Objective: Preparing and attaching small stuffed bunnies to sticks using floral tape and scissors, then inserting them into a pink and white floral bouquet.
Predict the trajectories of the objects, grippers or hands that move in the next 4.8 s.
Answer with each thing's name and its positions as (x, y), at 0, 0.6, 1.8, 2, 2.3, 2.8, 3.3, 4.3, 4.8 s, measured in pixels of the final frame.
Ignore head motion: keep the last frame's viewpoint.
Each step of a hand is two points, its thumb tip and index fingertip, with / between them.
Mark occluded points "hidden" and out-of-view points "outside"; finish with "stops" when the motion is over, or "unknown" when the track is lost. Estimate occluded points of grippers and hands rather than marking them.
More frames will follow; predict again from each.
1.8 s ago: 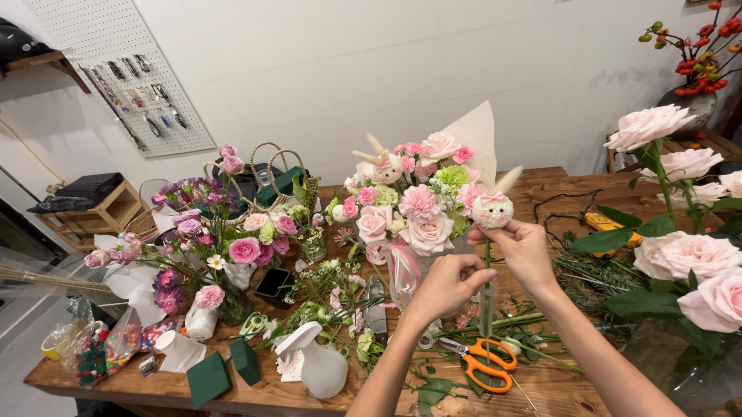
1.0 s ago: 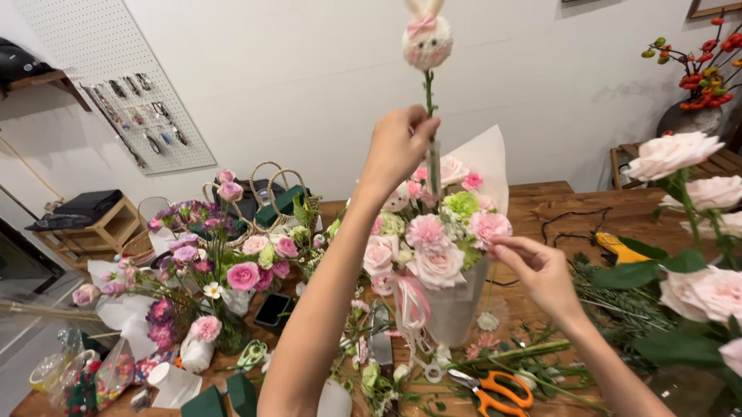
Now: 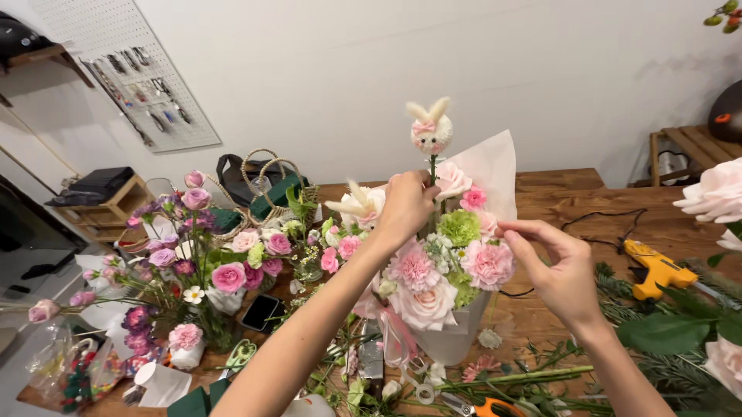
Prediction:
white bunny head with pink bow on a stem: (431, 134) (428, 158) (441, 174) (448, 182) (440, 172) (447, 183) (447, 182) (457, 190) (459, 193)
left hand: (446, 191)/(437, 194) (446, 211)/(437, 209) (454, 225)/(447, 227) (451, 227)/(453, 231) (449, 220)/(446, 222) (445, 224)/(454, 226) (441, 229)/(452, 235) (447, 235)/(457, 236) (454, 233)/(453, 234)
right hand: (506, 239)/(499, 227) (494, 242)/(480, 235) (456, 255)/(452, 246) (456, 254)/(452, 246) (458, 255)/(455, 248) (455, 254)/(452, 247) (456, 253)/(452, 245) (456, 253)/(454, 245) (455, 255)/(453, 238)

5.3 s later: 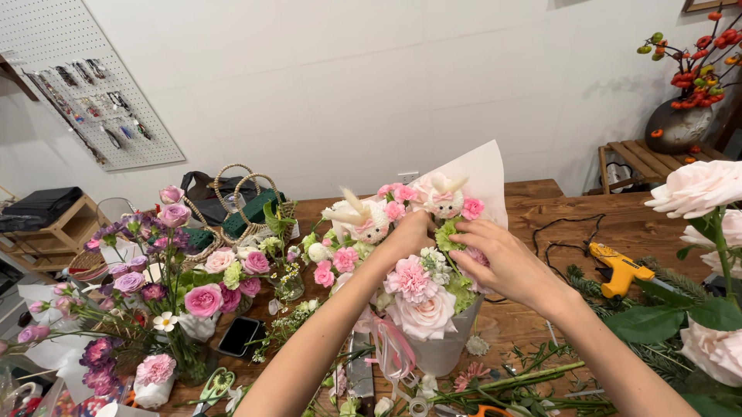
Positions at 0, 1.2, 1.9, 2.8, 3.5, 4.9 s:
white bunny head with pink bow on a stem: (369, 224) (369, 224) (369, 224) (388, 209) (394, 189) (397, 191)
left hand: (440, 245)/(445, 246) (317, 256)/(322, 240) (374, 262)/(380, 244) (393, 244)/(404, 256) (401, 226)/(403, 244) (381, 221)/(408, 215)
right hand: (453, 261)/(449, 247) (541, 272)/(532, 263) (549, 308)/(540, 309) (582, 318)/(569, 318) (565, 296)/(554, 295) (418, 228)/(412, 231)

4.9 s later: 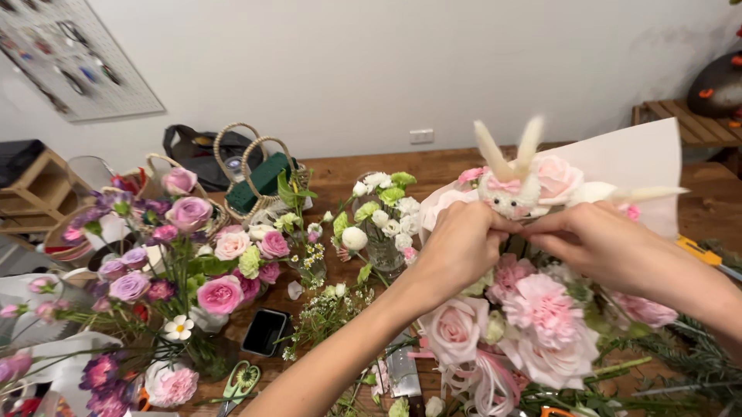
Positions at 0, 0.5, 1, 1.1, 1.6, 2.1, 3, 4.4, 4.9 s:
white bunny head with pink bow on a stem: (510, 192) (490, 218) (502, 244) (502, 253) (504, 210) (516, 206) (650, 21) (626, 7) outside
left hand: (492, 239)/(532, 231) (450, 261)/(492, 261) (434, 245)/(455, 234) (427, 246)/(452, 235) (424, 245)/(445, 235) (405, 251)/(426, 235) (565, 237)/(559, 188) (567, 215)/(577, 184) (595, 184)/(609, 172)
right hand: (536, 245)/(517, 243) (513, 273)/(492, 266) (506, 273)/(495, 269) (520, 276)/(509, 260) (505, 220)/(468, 213) (520, 264)/(511, 265) (564, 211)/(540, 202) (571, 173)/(576, 164) (602, 146)/(609, 148)

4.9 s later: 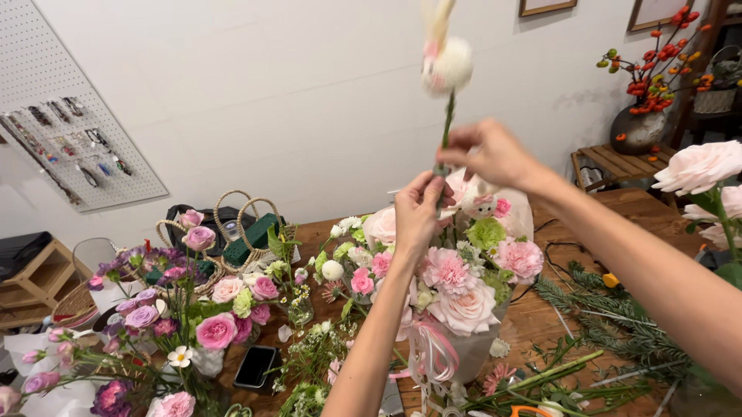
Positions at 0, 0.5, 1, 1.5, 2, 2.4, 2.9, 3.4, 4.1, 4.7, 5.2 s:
white bunny head with pink bow on a stem: (446, 65) (455, 64) (440, 94) (399, 103) (409, 144) (428, 157) (431, 177) (430, 180) (427, 181) (432, 181) (431, 192)
left hand: (443, 177)/(452, 171) (449, 164)/(456, 157) (454, 179)/(460, 166) (436, 172)/(433, 165) (441, 203)/(435, 204) (454, 221)/(444, 226) (455, 239)/(448, 238) (457, 240)/(446, 239) (457, 242)/(448, 236) (456, 232)/(450, 231) (458, 243)/(444, 242)
right hand: (434, 154)/(442, 155) (435, 117)/(443, 140) (428, 142)/(435, 161) (443, 142)/(436, 130) (584, 231)/(571, 226) (587, 247)/(575, 245) (579, 247)/(567, 245) (566, 248)/(554, 245) (566, 247)/(553, 242) stops

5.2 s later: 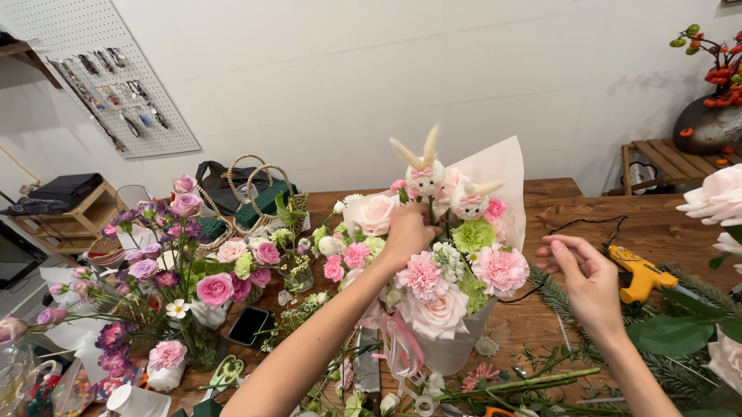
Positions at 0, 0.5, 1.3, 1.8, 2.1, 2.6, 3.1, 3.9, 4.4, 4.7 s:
white bunny head with pink bow on a stem: (425, 177) (425, 178) (426, 164) (431, 181) (428, 187) (428, 192) (428, 194) stops
left hand: (447, 233)/(431, 231) (438, 224)/(441, 233) (440, 221)/(442, 225) (439, 236)/(438, 235) (445, 240)/(430, 241) (449, 247)/(434, 241) (448, 247)/(438, 247) (442, 249)/(439, 247) (437, 254)/(437, 249) (446, 255)/(440, 246)
right hand: (556, 249)/(544, 243) (555, 248)/(543, 242) (557, 247)/(546, 240) (560, 247)/(549, 241) (559, 247)/(547, 241) (543, 250)/(536, 238) (515, 251)/(525, 222) (512, 252)/(522, 224) (511, 255)/(520, 225) (525, 256)/(532, 229)

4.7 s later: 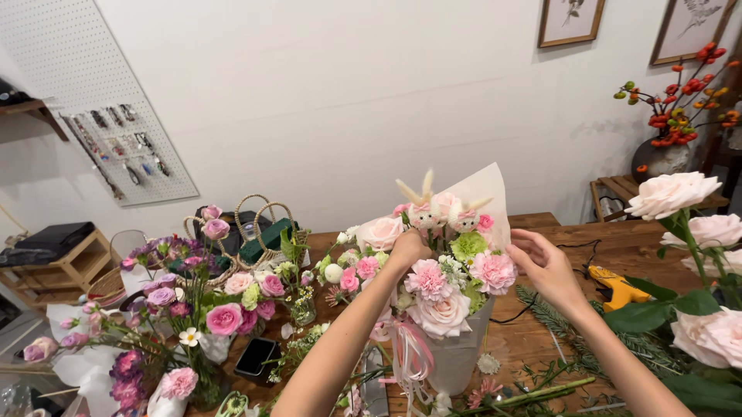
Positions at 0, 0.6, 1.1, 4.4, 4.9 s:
left hand: (441, 259)/(435, 254) (444, 249)/(433, 242) (388, 229)/(403, 226) (395, 229)/(400, 221) (351, 242)/(354, 234)
right hand: (504, 249)/(508, 230) (540, 287)/(543, 274) (553, 343)/(546, 326) unknown

